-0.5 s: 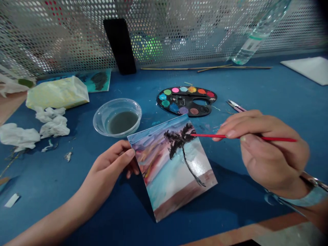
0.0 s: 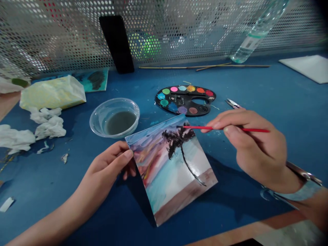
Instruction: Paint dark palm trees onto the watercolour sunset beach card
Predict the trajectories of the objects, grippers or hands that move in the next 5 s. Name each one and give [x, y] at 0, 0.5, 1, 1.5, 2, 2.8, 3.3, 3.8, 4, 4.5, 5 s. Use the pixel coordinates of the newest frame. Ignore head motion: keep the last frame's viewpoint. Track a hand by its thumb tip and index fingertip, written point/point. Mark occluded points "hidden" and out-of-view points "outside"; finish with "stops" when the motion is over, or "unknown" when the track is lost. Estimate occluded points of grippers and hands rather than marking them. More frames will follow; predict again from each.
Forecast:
watercolour sunset card with palm tree: [172, 167] [173, 186] [166, 185] [167, 184] [166, 183] [177, 163] [185, 183] [181, 187] stops
thin red paintbrush: [223, 128] [232, 128] [206, 133] [205, 132] [223, 119] [245, 95] [252, 87] [219, 136] [208, 136] [214, 134] [225, 134]
left hand: [137, 151]/[133, 158] [146, 152]/[140, 159] [145, 148]/[141, 157] [145, 148]/[140, 156] [145, 147]/[140, 155] [146, 143]/[137, 144] [155, 150]/[143, 153] [152, 153]/[146, 159] stops
right hand: [226, 129]/[215, 132] [235, 123]/[230, 134] [206, 126]/[207, 135] [206, 125]/[205, 135] [225, 112]/[226, 117] [262, 87]/[262, 88] [255, 88]/[250, 88] [215, 133]/[205, 144] [207, 133]/[200, 146] [210, 130]/[202, 144] [214, 132]/[207, 145]

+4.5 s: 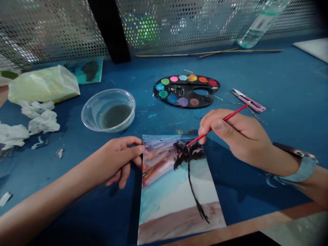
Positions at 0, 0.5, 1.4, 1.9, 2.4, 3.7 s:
thin red paintbrush: [217, 126] [229, 126] [110, 97] [107, 101] [99, 109] [105, 110]
yellow soft tissue pack: [44, 85] [44, 85] [44, 85] [44, 85] [44, 85] [51, 91]
left hand: [149, 150]/[145, 151] [149, 150]/[144, 152] [152, 145]/[147, 148] [147, 150]/[144, 158] outside [44, 85]/[38, 81]
right hand: [211, 122]/[203, 137] [217, 124]/[208, 139] [110, 97]/[114, 108] [103, 99]/[107, 110] [103, 105]/[109, 117] [98, 107]/[111, 119]

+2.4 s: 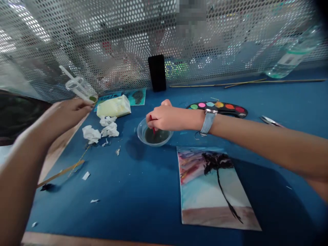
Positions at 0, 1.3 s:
left hand: [97, 106]/[97, 109] [114, 105]/[111, 103]

